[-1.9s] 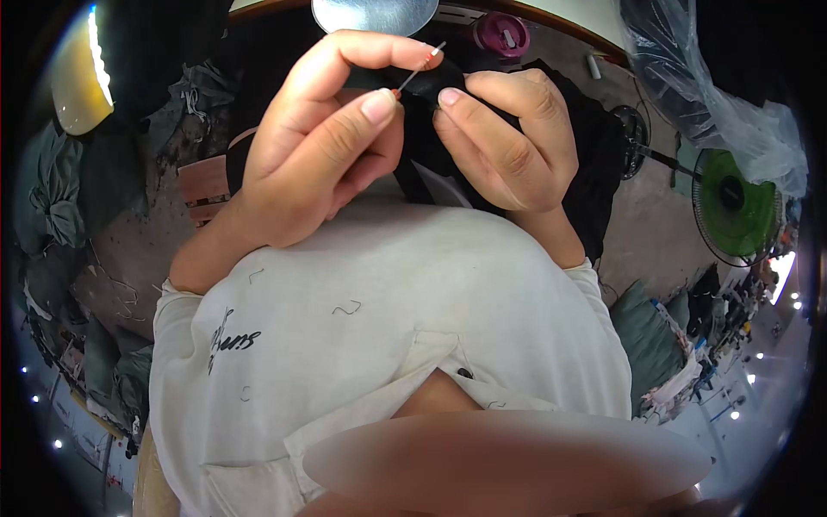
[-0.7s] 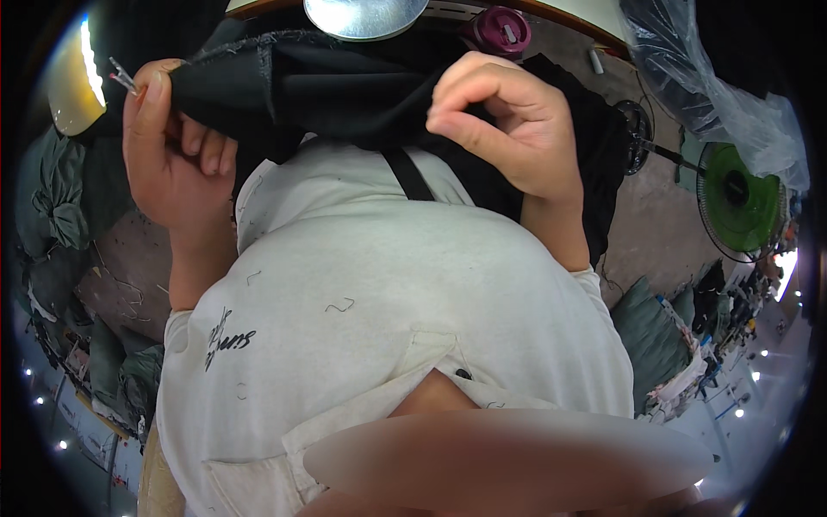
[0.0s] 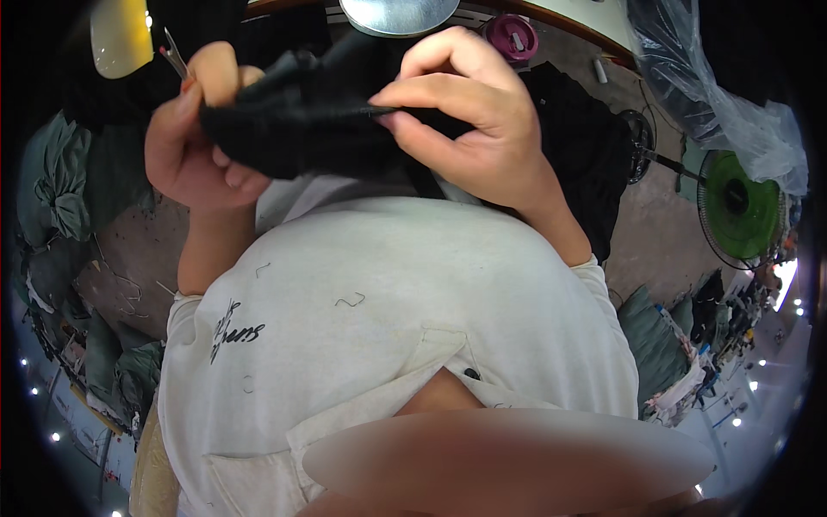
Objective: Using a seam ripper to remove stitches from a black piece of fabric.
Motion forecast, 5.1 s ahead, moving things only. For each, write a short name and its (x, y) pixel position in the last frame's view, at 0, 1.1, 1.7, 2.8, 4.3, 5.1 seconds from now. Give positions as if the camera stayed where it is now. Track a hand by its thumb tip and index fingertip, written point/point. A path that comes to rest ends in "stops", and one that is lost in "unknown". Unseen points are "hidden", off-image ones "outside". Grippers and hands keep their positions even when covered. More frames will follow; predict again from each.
orange-handled seam ripper: (184, 76) (409, 100) (407, 97) (416, 92) (399, 92) (430, 110)
black fabric garment: (329, 119) (448, 106) (445, 103) (445, 97) (432, 100) (457, 105)
left hand: (183, 106)/(199, 131) (396, 112)/(426, 48) (399, 109)/(425, 43) (407, 97)/(430, 48) (395, 99)/(427, 49) (414, 117)/(452, 68)
right hand: (390, 114)/(387, 98) (473, 74)/(454, 63) (473, 68)/(450, 58) (468, 68)/(447, 61) (437, 108)/(439, 94) (472, 88)/(489, 88)

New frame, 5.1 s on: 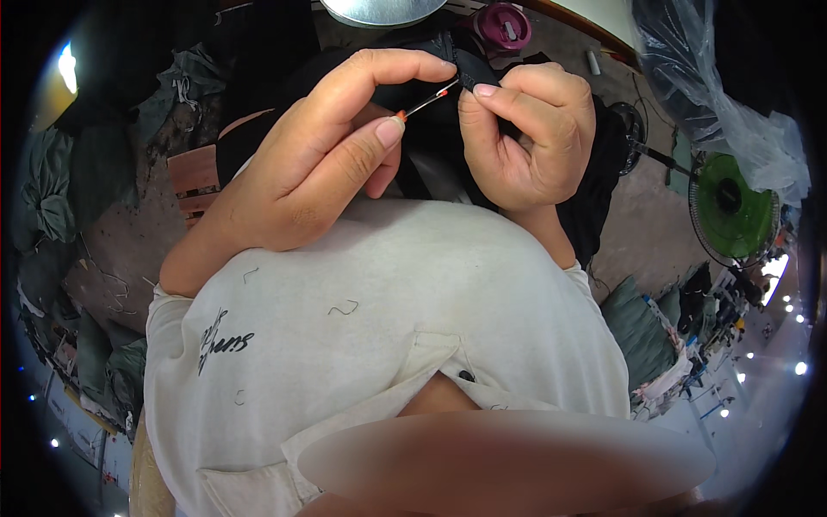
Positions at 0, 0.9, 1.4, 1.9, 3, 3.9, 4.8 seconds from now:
orange-handled seam ripper: (408, 112) (420, 106) (362, 58) (370, 149) hidden (138, 113) hidden
black fabric garment: (439, 106) (432, 101) (420, 95) (408, 103) (341, 123) (287, 98) (332, 89)
left hand: (390, 121)/(436, 63) (408, 112)/(447, 66) (359, 88)/(378, 119) (352, 127)/(371, 113) unknown
right hand: (458, 84)/(478, 87) (437, 97)/(459, 101) (416, 145)/(418, 133) (411, 155)/(415, 143) (422, 172)/(370, 165) (348, 81)/(342, 75) (465, 18)/(445, 15)

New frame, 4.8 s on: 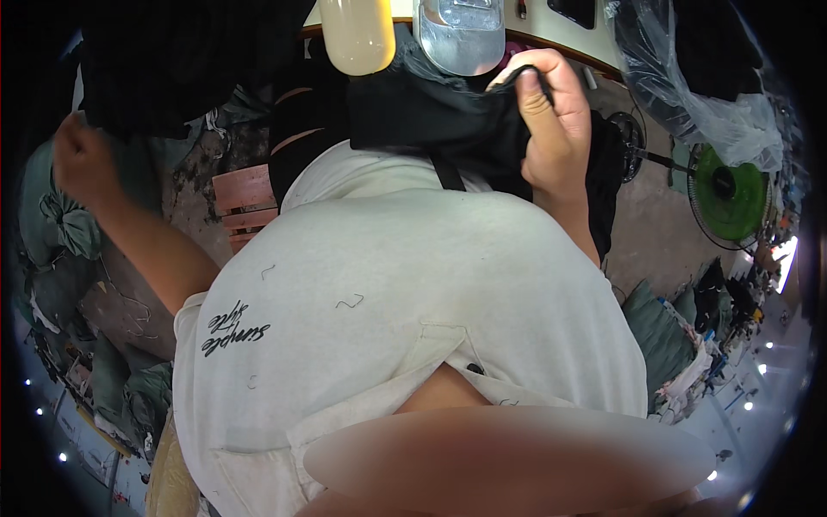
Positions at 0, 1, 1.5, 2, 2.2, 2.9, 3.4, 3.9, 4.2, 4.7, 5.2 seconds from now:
orange-handled seam ripper: hidden (411, 103) (405, 98) (407, 93) (401, 88) (351, 90) (317, 72) (319, 116) (335, 137) (307, 97) hidden
black fabric garment: (433, 114) (447, 126) (444, 127) (444, 126) (442, 128) (434, 133) (421, 143) (429, 134) (436, 134) (445, 158) (450, 118)
loose black thread: hidden hidden hidden hidden (490, 77) hidden hidden (488, 74) (344, 94) (367, 120) hidden
left hand: (74, 122)/(74, 113) (395, 112)/(425, 55) (401, 113)/(427, 65) (398, 110)/(428, 64) (393, 104)/(427, 62) (387, 105)/(391, 53) (355, 66)/(369, 73) (373, 96)/(380, 61) (393, 111)/(402, 100) (335, 88)/(357, 116) (68, 125)/(69, 116)
right hand: (516, 73)/(503, 71) (473, 76)/(451, 61) (468, 77)/(446, 63) (461, 75)/(443, 66) (462, 76)/(440, 68) (449, 87)/(430, 91) (411, 128)/(406, 114) (441, 104)/(432, 99) (436, 109)/(433, 98) (413, 139)/(416, 119) (498, 103)/(490, 89)

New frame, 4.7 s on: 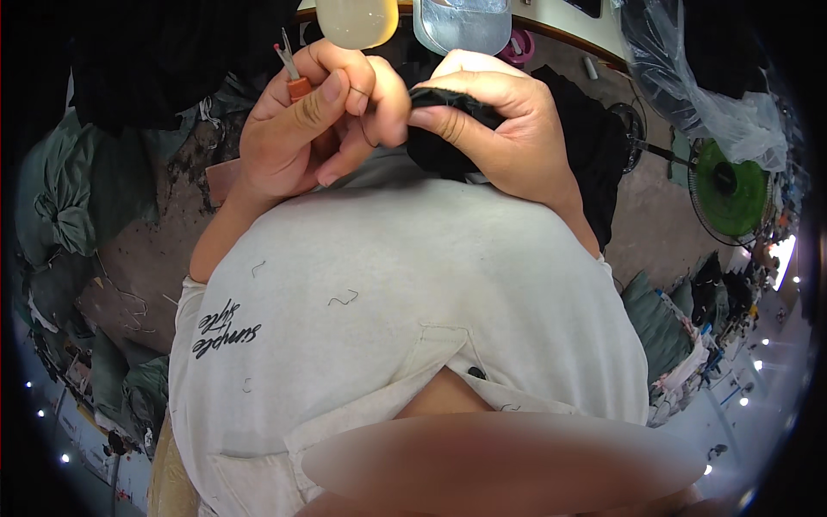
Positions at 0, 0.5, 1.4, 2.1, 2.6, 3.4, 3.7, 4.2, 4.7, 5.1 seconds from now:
orange-handled seam ripper: (296, 80) hidden hidden (298, 100) (314, 99) (343, 97) (340, 51) (442, 94) (435, 86) (436, 86)
black fabric garment: (446, 145) (452, 103) (425, 110) (413, 121) (439, 121) (458, 120) (440, 104) (468, 109) stops
loose black thread: (362, 103) hidden hidden hidden hidden (345, 65) (352, 72) (361, 84) (355, 78) (355, 79)
left hand: (326, 70)/(351, 100) (56, 124)/(56, 114) (246, 32)/(259, 14) (361, 72)/(364, 69) (200, 33)/(210, 33) (427, 97)/(420, 114) (391, 36)/(407, 6) (421, 97)/(456, 46) (416, 86)/(454, 39) (413, 86)/(449, 46)
right hand: (412, 124)/(415, 104) (503, 87)/(494, 73) (443, 80)/(424, 78) (444, 105)/(438, 91) (507, 119)/(492, 118) (475, 115)/(467, 92) (467, 85)/(458, 69) (484, 65)/(465, 50) (486, 64)/(470, 48) (468, 77)/(461, 61)

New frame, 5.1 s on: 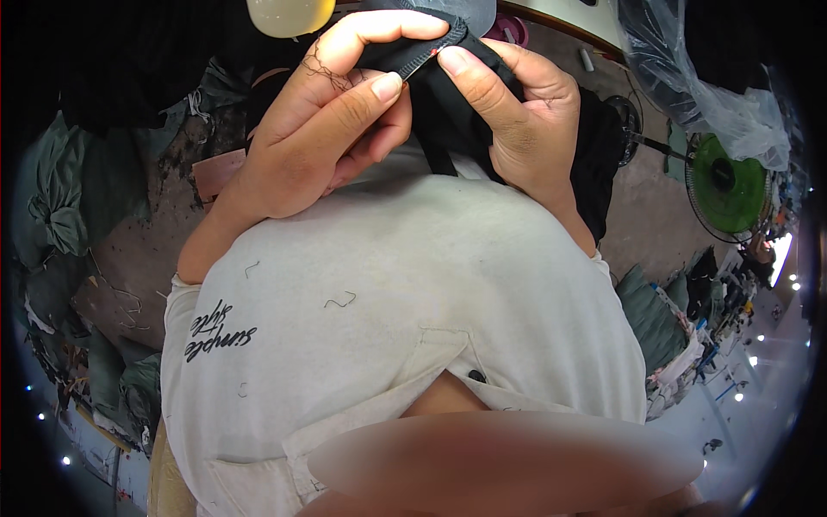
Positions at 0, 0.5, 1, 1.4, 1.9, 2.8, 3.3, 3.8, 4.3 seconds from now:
black fabric garment: (442, 101) (441, 99) (436, 97) (448, 95) (443, 95) (429, 96) stops
left hand: (385, 75)/(428, 31) (383, 75)/(435, 29) (390, 78)/(437, 41) (397, 78)/(446, 39) (390, 78)/(441, 39) (371, 77)/(418, 38) stops
right hand: (448, 63)/(441, 47) (455, 65)/(442, 46) (439, 68)/(427, 56) (465, 51)/(443, 47) (463, 54)/(446, 50) (448, 62)/(440, 59) (442, 62)/(441, 53) stops

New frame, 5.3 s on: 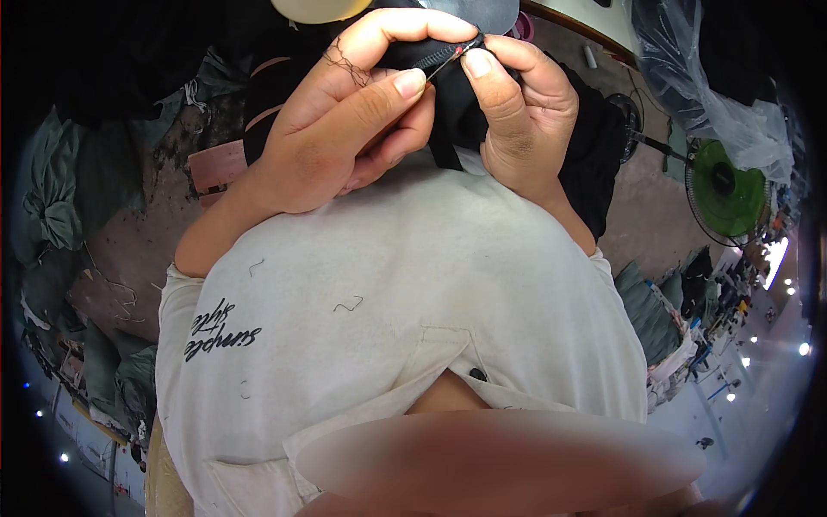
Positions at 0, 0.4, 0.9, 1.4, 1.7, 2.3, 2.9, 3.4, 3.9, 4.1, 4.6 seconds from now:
orange-handled seam ripper: (435, 71) (436, 71) (437, 71) (377, 53) (376, 63) (410, 73) (451, 89) (447, 65) (436, 69) (436, 57) (436, 46)
black fabric garment: (452, 93) (453, 93) (444, 99) (447, 92) (449, 108) (501, 97) (503, 86) (483, 84) (482, 85) (479, 79) (472, 71)
loose black thread: (344, 62) (345, 61) (347, 58) (308, 59) (301, 58) (321, 72) (346, 90) (345, 73) (339, 72) (337, 64) (334, 57)
left hand: (403, 70)/(452, 32) (403, 70)/(451, 34) (402, 73)/(440, 45) (389, 64)/(441, 46) (396, 77)/(421, 41) (416, 127)/(465, 98) (434, 112)/(477, 60) (428, 75)/(473, 34) (419, 71)/(469, 36) (412, 60)/(465, 26) (397, 50)/(446, 17)
right hand: (467, 63)/(460, 47) (465, 65)/(459, 53) (447, 78)/(451, 63) (472, 68)/(462, 61) (451, 79)/(442, 66) (504, 69)/(502, 56) (544, 56)/(551, 24) (518, 50)/(526, 25) (537, 30)/(537, 11) (558, 33)/(564, 12) (554, 37)/(569, 12)

